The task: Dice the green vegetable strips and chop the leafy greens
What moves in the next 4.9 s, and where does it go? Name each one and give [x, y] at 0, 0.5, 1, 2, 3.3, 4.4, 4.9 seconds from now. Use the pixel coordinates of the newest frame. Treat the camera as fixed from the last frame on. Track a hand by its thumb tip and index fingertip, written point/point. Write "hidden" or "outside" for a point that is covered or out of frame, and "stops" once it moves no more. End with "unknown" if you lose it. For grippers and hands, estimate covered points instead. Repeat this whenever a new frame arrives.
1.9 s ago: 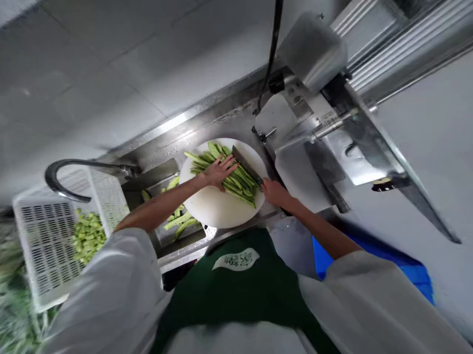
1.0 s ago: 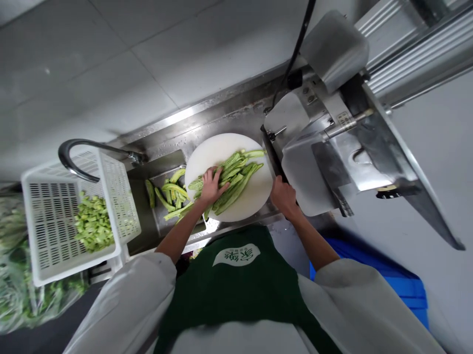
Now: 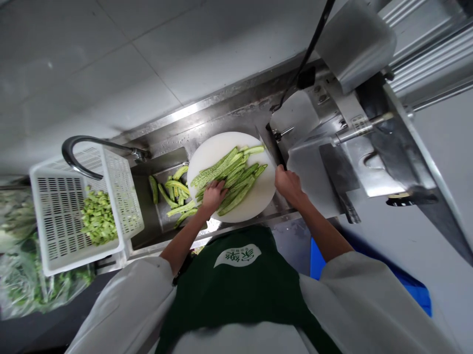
steel cleaver: [271, 148] [268, 151] [261, 150] [261, 163] stops
left hand: [227, 188]/[225, 183] [224, 165]/[219, 159] [231, 168]/[232, 159] [236, 182]/[223, 163] [235, 200]/[224, 172] unknown
right hand: [279, 173]/[279, 172] [277, 174]/[279, 174] [270, 169]/[272, 169] [273, 185]/[275, 185] [270, 180]/[271, 179] [270, 185]/[272, 184] [272, 182]/[273, 182]

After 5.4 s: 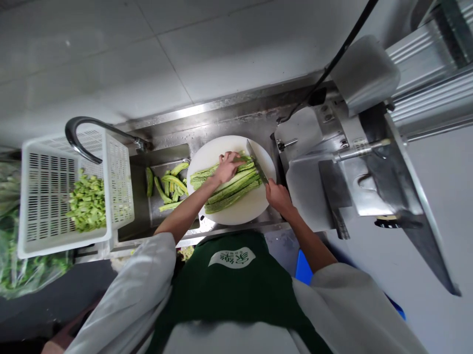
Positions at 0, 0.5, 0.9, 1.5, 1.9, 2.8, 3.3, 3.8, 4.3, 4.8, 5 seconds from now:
bunch of green vegetable strips: [228, 183] [229, 185] [228, 184] [228, 184] [228, 184] [228, 182] [228, 183] [228, 181] [228, 182] [224, 176] [225, 174]
left hand: [241, 166]/[246, 160] [248, 170]/[249, 170] [248, 169]/[247, 171] [247, 169]/[248, 170] [249, 164]/[249, 166] [184, 198]/[181, 188] [232, 166]/[231, 158] [235, 167]/[235, 158] [243, 193]/[236, 163] [237, 192]/[234, 159] [236, 187]/[233, 154]

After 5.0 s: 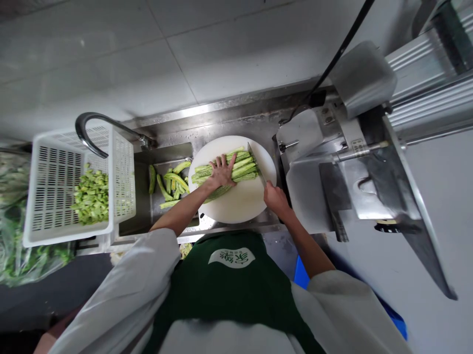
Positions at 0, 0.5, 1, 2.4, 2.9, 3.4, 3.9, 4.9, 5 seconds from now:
steel cleaver: [257, 165] [256, 163] [250, 165] [246, 166] [240, 160] [243, 169] [236, 161] [231, 164] [230, 162]
bunch of green vegetable strips: [225, 173] [222, 178] stops
left hand: [236, 186]/[234, 154] [235, 188]/[230, 156] [236, 190]/[227, 160] [239, 188]/[229, 161] [239, 188]/[228, 162] [239, 187]/[228, 163] [234, 189]/[219, 164] [229, 196]/[219, 168] [229, 196]/[218, 168]
right hand: [267, 188]/[267, 188] [265, 186]/[265, 185] [262, 190]/[262, 188] [259, 188]/[261, 187] [253, 180]/[255, 181] [252, 190]/[255, 189] [247, 184]/[249, 183] [243, 184]/[245, 183] [243, 183]/[245, 183]

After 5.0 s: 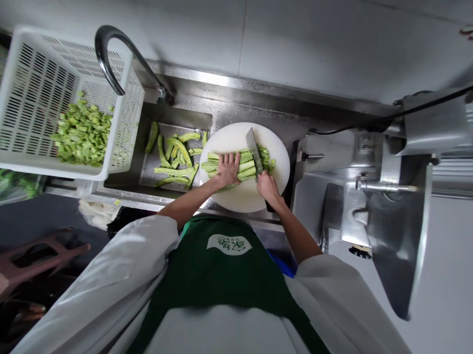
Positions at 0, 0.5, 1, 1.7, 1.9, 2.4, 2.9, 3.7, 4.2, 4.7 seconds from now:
steel cleaver: [254, 151] [248, 157] [250, 156] [240, 154] [242, 159] [235, 157] [233, 167] [229, 169] [226, 161] [226, 161]
left hand: [239, 184]/[238, 153] [240, 184]/[238, 153] [236, 186]/[230, 153] [233, 186]/[230, 154] [230, 187]/[225, 155] [231, 188]/[225, 155] [227, 190]/[221, 156] [222, 193]/[217, 158] [222, 192]/[217, 158] [226, 194]/[222, 159]
right hand: [260, 177]/[261, 177] [254, 184]/[256, 182] [257, 183]/[258, 182] [247, 179]/[249, 179] [249, 185]/[251, 184] [242, 182]/[244, 182] [241, 190]/[243, 191] [236, 193]/[238, 194] [232, 186]/[235, 186] [232, 186]/[235, 186]

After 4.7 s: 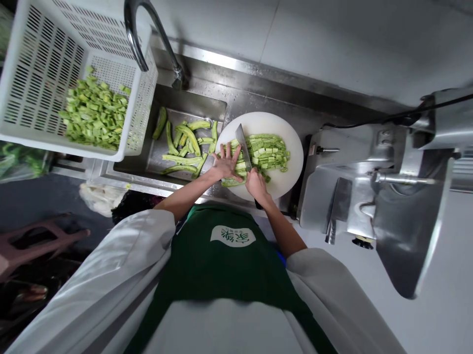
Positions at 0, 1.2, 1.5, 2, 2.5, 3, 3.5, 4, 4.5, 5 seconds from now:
steel cleaver: [244, 148] [243, 151] [245, 152] [245, 148] [237, 148] [236, 145] [233, 153] [230, 147] stops
left hand: [242, 181]/[239, 146] [239, 176]/[236, 139] [238, 177]/[237, 140] [237, 155]/[230, 134] [234, 152]/[232, 142] [237, 165]/[233, 150] [227, 157]/[224, 144] stops
right hand: [249, 174]/[250, 174] [250, 178]/[249, 175] [250, 178]/[250, 175] [250, 178]/[251, 175] [242, 175]/[242, 174] [241, 170]/[242, 171] [238, 182]/[240, 180] [235, 173]/[237, 174] stops

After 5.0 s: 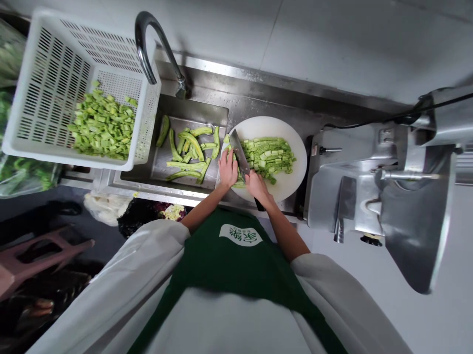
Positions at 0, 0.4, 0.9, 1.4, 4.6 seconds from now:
steel cleaver: [239, 153] [235, 165] [235, 170] [244, 159] [143, 145]
left hand: [234, 161]/[231, 150] [224, 164]/[218, 154] [229, 166]/[228, 154] [239, 175]/[232, 162] [77, 114]/[81, 113]
right hand: [246, 177]/[247, 177] [243, 191]/[245, 189] [241, 192]/[243, 190] [253, 183]/[254, 185] [151, 166]/[162, 169]

